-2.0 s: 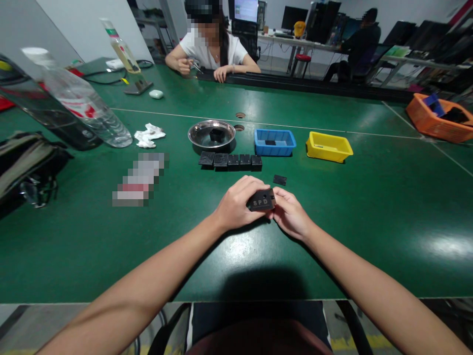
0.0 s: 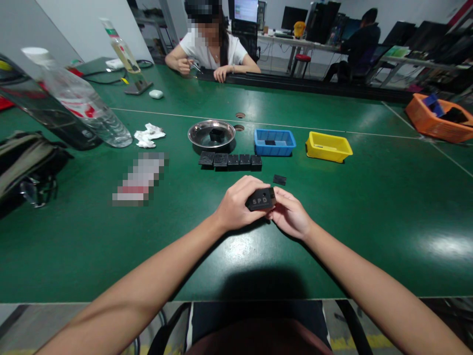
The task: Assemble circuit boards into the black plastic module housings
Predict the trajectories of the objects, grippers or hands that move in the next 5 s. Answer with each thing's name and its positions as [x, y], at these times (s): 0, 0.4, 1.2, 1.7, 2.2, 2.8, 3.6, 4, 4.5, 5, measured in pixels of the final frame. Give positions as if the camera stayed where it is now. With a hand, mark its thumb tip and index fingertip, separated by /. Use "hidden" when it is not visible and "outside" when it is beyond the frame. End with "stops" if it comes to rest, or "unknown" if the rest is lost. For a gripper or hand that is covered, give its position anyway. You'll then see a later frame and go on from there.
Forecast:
black plastic module housing: [261, 199] [261, 199] [261, 199] [261, 200] [261, 200] [258, 196] [252, 193] [252, 192] [252, 193] [258, 197]
flat black plastic cover: [279, 179] [279, 179] [279, 179] [279, 179] [279, 179] [279, 179] [279, 179] [280, 180] [279, 184] [267, 189]
left hand: [271, 207]/[271, 190] [271, 206]/[271, 190] [272, 207]/[272, 190] [271, 206]/[271, 190] [271, 206]/[271, 190] [270, 204]/[270, 190] [262, 199]/[259, 189] [261, 199]/[253, 192] [253, 199]/[248, 188] [261, 203]/[257, 189]
right hand: [271, 193]/[272, 199] [272, 195]/[273, 200] [271, 194]/[272, 201] [270, 195]/[271, 201] [272, 195]/[272, 201] [271, 193]/[267, 198] [266, 199]/[261, 196] [279, 187]/[277, 179] [281, 184]/[278, 187] [270, 196]/[270, 201]

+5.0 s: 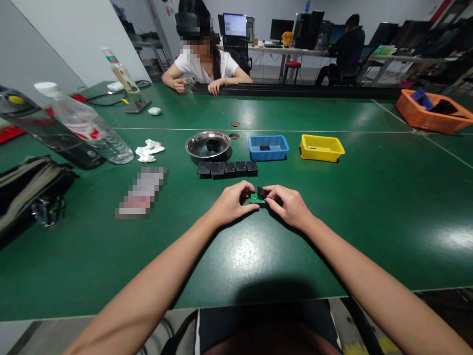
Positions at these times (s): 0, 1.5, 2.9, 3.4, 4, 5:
black plastic module housing: [256, 201] [258, 201] [260, 169] stops
round steel bowl: [208, 146] [208, 146] [208, 146] [193, 144] [258, 165] [202, 138]
black plastic module housing: [213, 145] [213, 145] [213, 145] [197, 142] [256, 176] [245, 187]
left hand: [259, 207]/[254, 194] [256, 204]/[254, 197] [190, 164]/[190, 152] [188, 164]/[190, 159] [232, 177]/[237, 176] [194, 162]/[196, 157]
right hand: [267, 200]/[268, 204] [264, 207]/[260, 203] [273, 177]/[270, 177] [274, 177]/[271, 176] [259, 189]/[255, 178] [258, 194]/[252, 192]

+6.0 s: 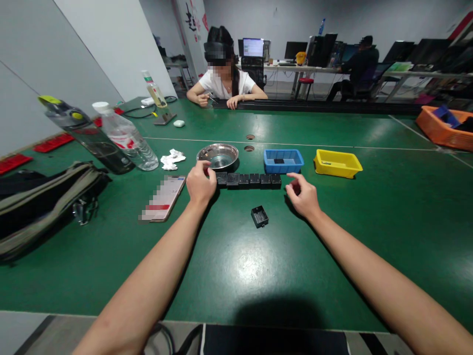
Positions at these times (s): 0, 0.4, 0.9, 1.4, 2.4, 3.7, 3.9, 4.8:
blue plastic tray: [283, 161] [285, 160] [272, 162] [253, 177] [285, 154] [290, 157] stops
flat black plastic cover: [279, 161] [280, 160] [282, 170] [271, 181] hidden [273, 212] [279, 211] [279, 211]
yellow plastic tray: [338, 164] [338, 164] [338, 164] [338, 164] [338, 164] [337, 159] [330, 164] [290, 190]
small green circuit board: hidden hidden hidden hidden hidden [324, 170] [316, 180] [285, 207]
left hand: [209, 170]/[211, 164] [248, 186]/[250, 182] [253, 189]/[258, 177] [266, 197]/[268, 191] [263, 195]/[266, 194] [265, 218]/[275, 207] [271, 216]/[280, 204] [280, 214]/[280, 211]
right hand: [287, 187]/[285, 177] [294, 170]/[295, 166] [287, 177]/[286, 179] [275, 194]/[268, 195] [295, 172]/[295, 172] [317, 177]/[327, 175] [311, 192]/[319, 186] [286, 220]/[287, 212]

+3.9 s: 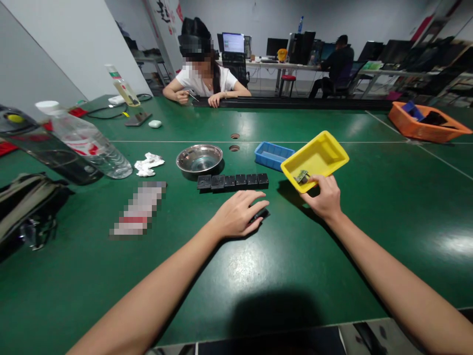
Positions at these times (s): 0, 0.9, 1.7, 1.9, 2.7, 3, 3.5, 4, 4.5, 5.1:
black plastic module housing: [248, 219] [248, 219] [248, 219] [248, 219] [248, 219] [248, 219] [256, 216] [253, 212] [254, 214] [252, 208]
flat black plastic cover: [262, 214] [262, 214] [262, 214] [262, 214] [262, 214] [262, 214] [262, 214] [262, 214] [276, 214] [277, 214]
yellow plastic tray: [315, 162] [277, 191] [280, 185] [307, 165] [334, 165] stops
small green circuit board: [302, 177] [274, 208] [268, 205] [253, 193] [252, 190] [266, 203] [288, 194] stops
left hand: [260, 218]/[268, 205] [269, 215]/[268, 212] [259, 210]/[262, 203] [249, 197]/[246, 188] [249, 195]/[244, 190] [263, 206]/[258, 200] [256, 230]/[253, 213] [254, 220]/[255, 205] [258, 232]/[255, 206] [252, 213]/[251, 203]
right hand: [298, 190]/[306, 183] [275, 221]/[276, 213] [276, 217]/[278, 208] [296, 194]/[304, 188] [304, 180]/[308, 169] [262, 213]/[261, 197] [288, 201]/[287, 196] [279, 212]/[275, 207] [274, 218]/[277, 214] [276, 217]/[274, 213]

